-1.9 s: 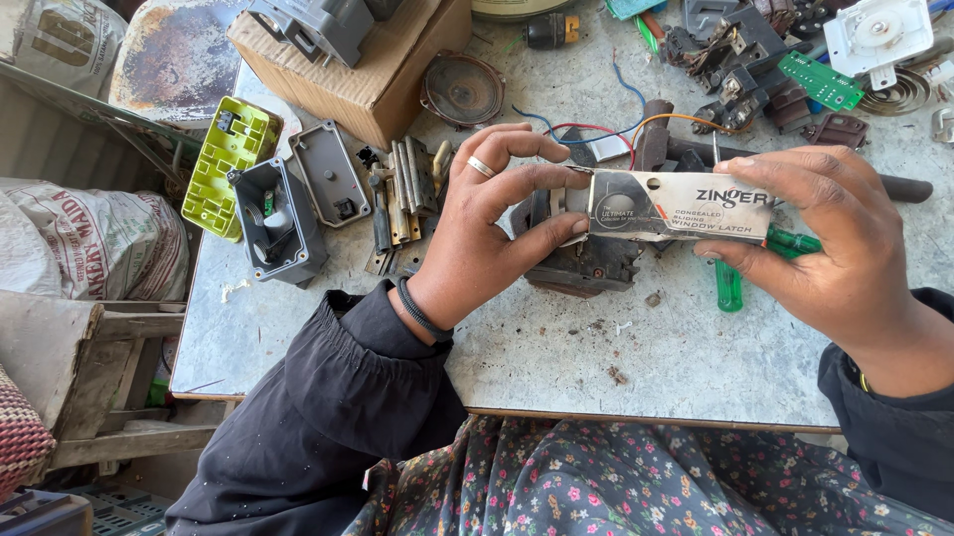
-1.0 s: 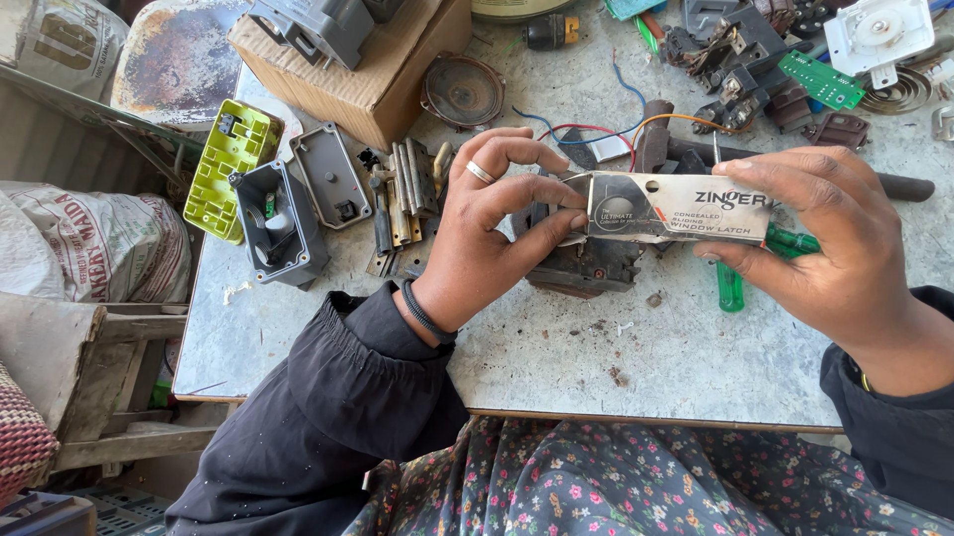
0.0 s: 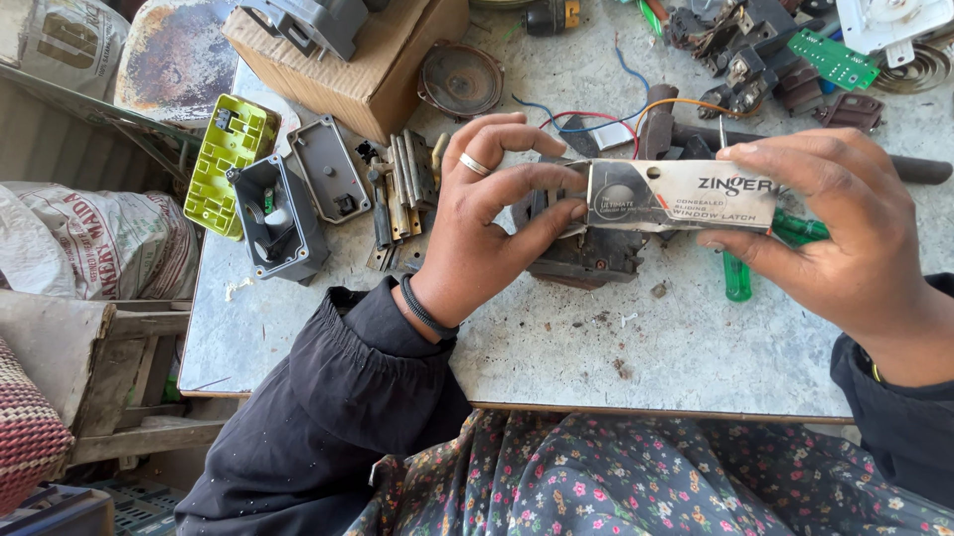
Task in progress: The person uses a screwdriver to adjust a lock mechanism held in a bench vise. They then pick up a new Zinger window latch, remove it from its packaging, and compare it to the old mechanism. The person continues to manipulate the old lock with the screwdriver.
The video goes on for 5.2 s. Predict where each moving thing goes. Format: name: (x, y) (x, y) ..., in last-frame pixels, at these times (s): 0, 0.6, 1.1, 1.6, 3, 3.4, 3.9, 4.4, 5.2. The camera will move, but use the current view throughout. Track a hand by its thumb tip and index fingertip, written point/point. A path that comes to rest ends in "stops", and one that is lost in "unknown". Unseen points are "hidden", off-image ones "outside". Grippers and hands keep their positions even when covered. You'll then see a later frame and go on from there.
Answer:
Zinger window latch cardboard box: (681, 195) (678, 198) (680, 198) (678, 198) (671, 197) (676, 193) (700, 161) (695, 170) (726, 132)
cream window latch in clear plastic wrap: hidden hidden hidden hidden hidden (574, 184) (580, 151) (577, 164) (568, 123)
left hand: (573, 215)/(570, 188) (570, 210)/(570, 190) (563, 214)/(563, 188) (561, 214)/(561, 188) (556, 212)/(557, 189) (550, 206)/(548, 189) (537, 157)/(532, 128) (569, 195)/(562, 129) (514, 146)/(508, 101)
right hand: (707, 245)/(740, 159) (704, 247)/(738, 161) (707, 248)/(737, 164) (705, 246)/(735, 164) (703, 247)/(732, 158) (704, 244)/(736, 150) (726, 214)/(766, 122) (723, 218)/(766, 130) (756, 179)/(796, 89)

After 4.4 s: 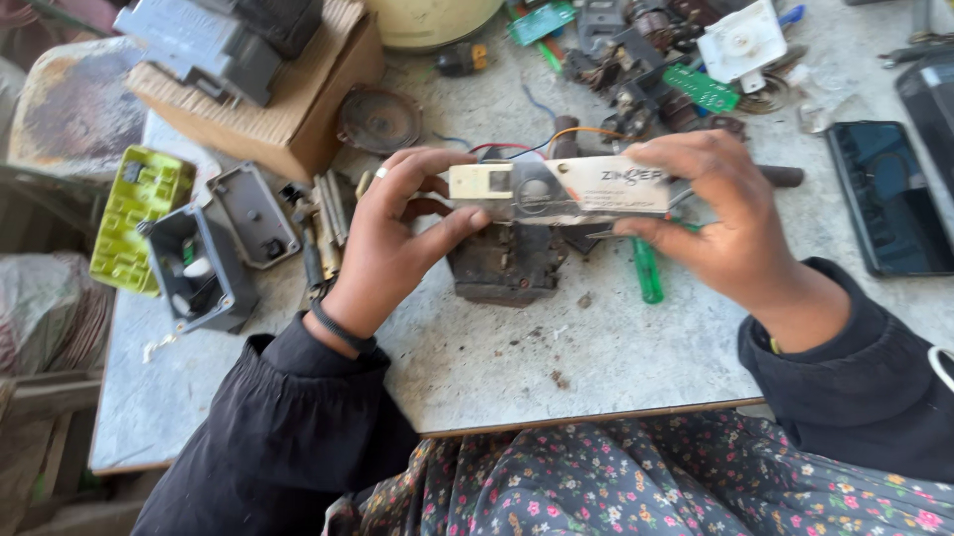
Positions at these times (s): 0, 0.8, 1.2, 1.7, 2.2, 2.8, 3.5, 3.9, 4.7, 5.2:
Zinger window latch cardboard box: (590, 189) (611, 155) (602, 172) (626, 150) (668, 94) (580, 146) (557, 186) (554, 181) (568, 168) (614, 149)
cream window latch in clear plastic wrap: (489, 191) (476, 154) (457, 161) (466, 162) (413, 114) (449, 142) (441, 157) (441, 168) (454, 168) (477, 157)
left hand: (485, 219)/(472, 160) (428, 177)/(420, 137) (397, 160)/(408, 148) (432, 188)/(446, 125) (337, 128)/(373, 105) (373, 143)/(400, 125) (369, 156)/(395, 133) (363, 157)/(394, 146) (375, 155)/(404, 142) (408, 175)/(409, 128)
right hand: (621, 229)/(640, 151) (642, 194)/(660, 116) (641, 187)/(635, 131) (682, 122)/(645, 132) (737, 72)/(697, 83) (606, 171)/(630, 108) (586, 261)/(587, 159) (586, 249)/(592, 154) (608, 214)/(610, 145) (640, 199)/(664, 113)

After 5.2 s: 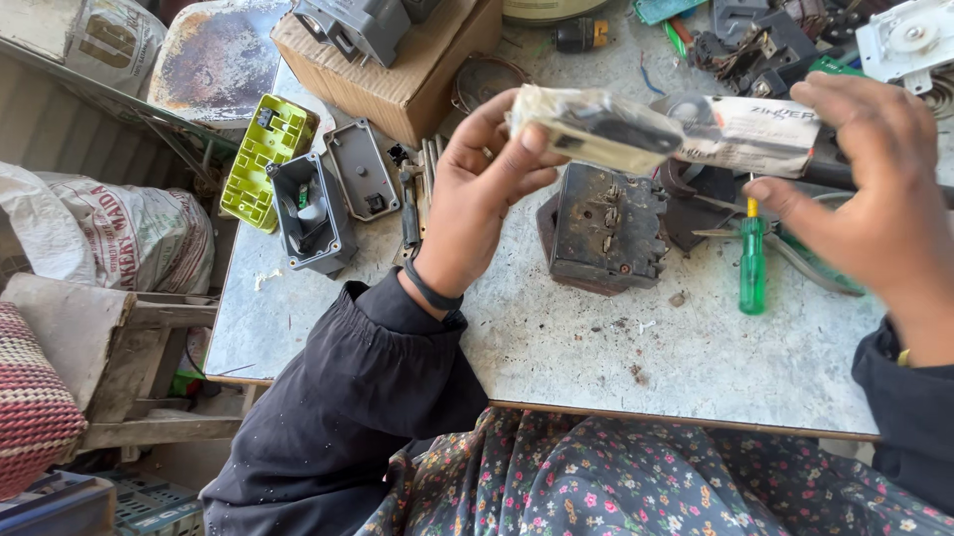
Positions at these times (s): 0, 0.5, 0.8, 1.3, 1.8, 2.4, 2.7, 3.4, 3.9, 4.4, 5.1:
Zinger window latch cardboard box: (741, 134) (674, 150) (674, 150) (674, 150) (674, 150) (715, 140) (739, 150) (724, 169) stops
cream window latch in clear plastic wrap: (595, 128) (655, 211) (678, 206) (838, 94) (617, 185) (513, 92) (514, 89) (518, 95) (516, 92) (519, 91) (541, 111)
left hand: (526, 137)/(528, 93) (610, 249)/(627, 179) (618, 250)/(635, 174) (606, 214)/(616, 136) (610, 217)/(598, 150) (492, 125)/(479, 85) (493, 124)/(481, 91) (498, 127)/(487, 94) (501, 132)/(487, 92) (482, 118)/(485, 92) (502, 119)/(510, 108)
right hand: (754, 192)/(804, 101) (691, 231)/(697, 186) (710, 210)/(711, 175) (820, 155)/(801, 133) (717, 226)/(709, 180) (728, 205)/(770, 117) (738, 214)/(783, 119) (728, 229)/(760, 136) stops

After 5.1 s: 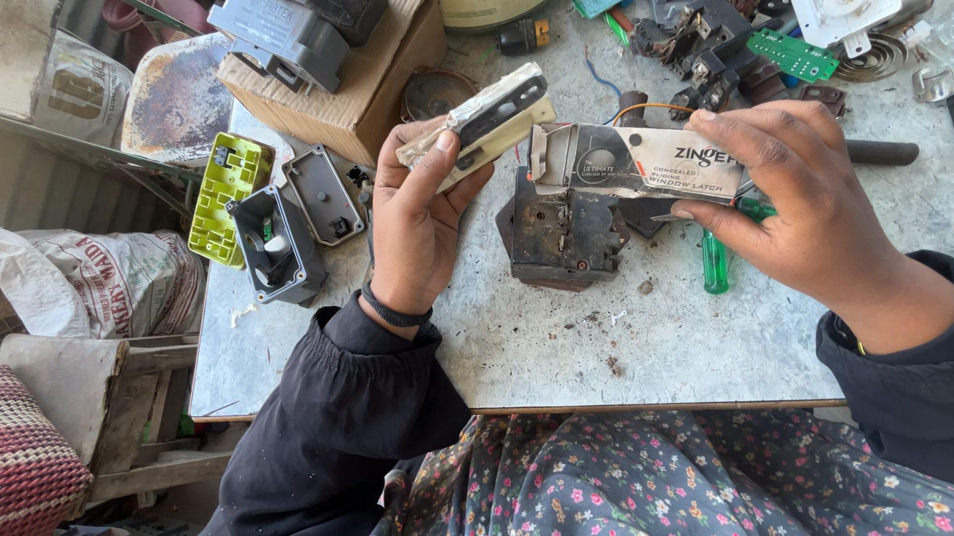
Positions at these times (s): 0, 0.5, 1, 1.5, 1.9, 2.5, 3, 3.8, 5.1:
Zinger window latch cardboard box: (656, 162) (676, 127) (635, 154) (619, 157) (617, 155) (666, 150) (691, 139) (640, 153) (623, 148)
cream window latch in clear plastic wrap: (477, 125) (469, 112) (478, 113) (497, 134) (499, 145) (450, 62) (258, 19) (485, 104) (487, 99)
left hand: (439, 139)/(447, 126) (431, 134)/(439, 112) (474, 156)/(453, 128) (504, 179)/(463, 123) (500, 191)/(482, 142) (447, 103)/(407, 54) (264, 80)/(280, 59) (448, 130)/(480, 109) (499, 138)/(471, 108)
right hand: (684, 220)/(694, 127) (697, 192)/(727, 88) (686, 204)/(699, 111) (681, 198)/(694, 108) (678, 196)/(688, 109) (684, 195)/(700, 103) (693, 198)/(716, 98) (690, 199)/(702, 104) (691, 176)/(712, 85)

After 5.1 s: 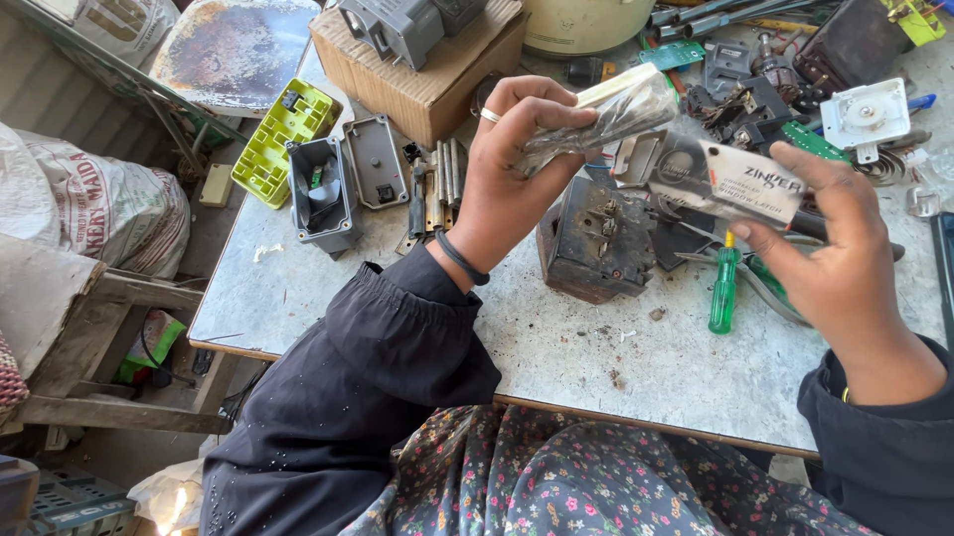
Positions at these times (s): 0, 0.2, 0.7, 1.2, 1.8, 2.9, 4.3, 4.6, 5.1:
Zinger window latch cardboard box: (730, 182) (756, 169) (766, 180) (768, 187) (749, 193) (765, 190) (723, 215) (721, 224) (756, 214)
cream window latch in clear plastic wrap: (599, 118) (608, 133) (617, 155) (608, 153) (620, 177) (625, 164) (580, 169) (571, 177) (546, 146)
left hand: (593, 154)/(586, 120) (608, 166)/(599, 122) (612, 178)/(610, 139) (604, 174)/(600, 135) (607, 211)/(639, 184) (622, 199)/(630, 159) (578, 190)/(572, 155) (565, 199)/(578, 157) (527, 159)/(523, 130)
right hand: (737, 232)/(778, 161) (754, 217)/(796, 149) (770, 223)/(811, 166) (776, 232)/(820, 176) (761, 238)/(791, 174) (764, 236)/(800, 166) (734, 255)/(759, 179) (729, 265)/(761, 192) (759, 255)/(809, 193)

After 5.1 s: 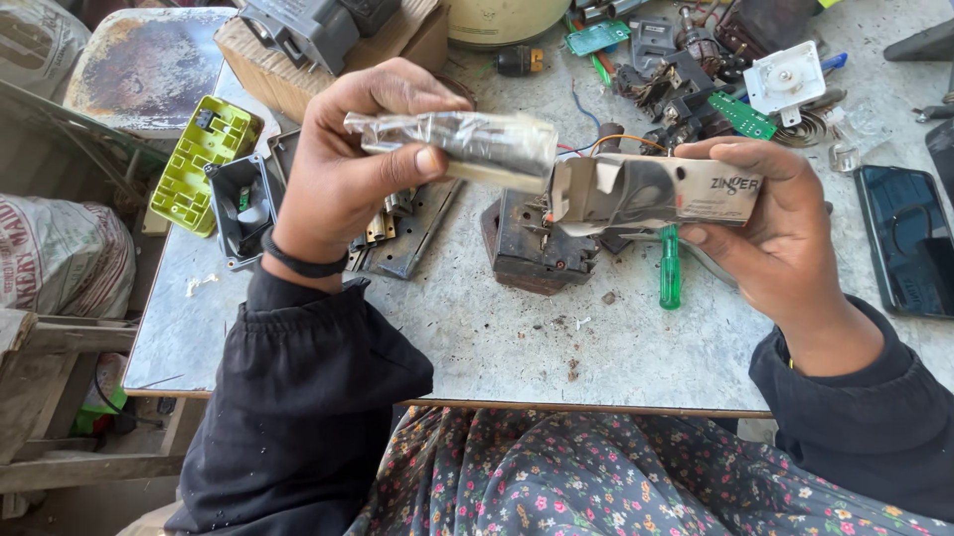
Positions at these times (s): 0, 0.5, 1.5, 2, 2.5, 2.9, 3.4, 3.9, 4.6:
Zinger window latch cardboard box: (678, 194) (679, 172) (672, 177) (681, 208) (686, 222) (685, 232) (694, 235) (696, 238) (682, 261)
cream window latch in clear plastic wrap: (455, 146) (472, 137) (536, 144) (567, 170) (583, 189) (583, 216) (594, 230) (600, 240) (621, 264)
left hand: (436, 162)/(429, 132) (445, 136)/(440, 79) (527, 158)/(520, 121) (553, 177)/(547, 154) (555, 217)/(576, 184) (561, 263)/(591, 233) (571, 274)/(611, 261) (578, 284)/(608, 270) (625, 300)/(659, 257)
right hand: (687, 234)/(723, 168) (692, 217)/(720, 153) (699, 211)/(703, 148) (631, 250)/(674, 168) (643, 260)/(667, 179) (643, 279)/(668, 180) (657, 270)/(680, 195) (678, 228)/(702, 192) (698, 222)/(656, 212)

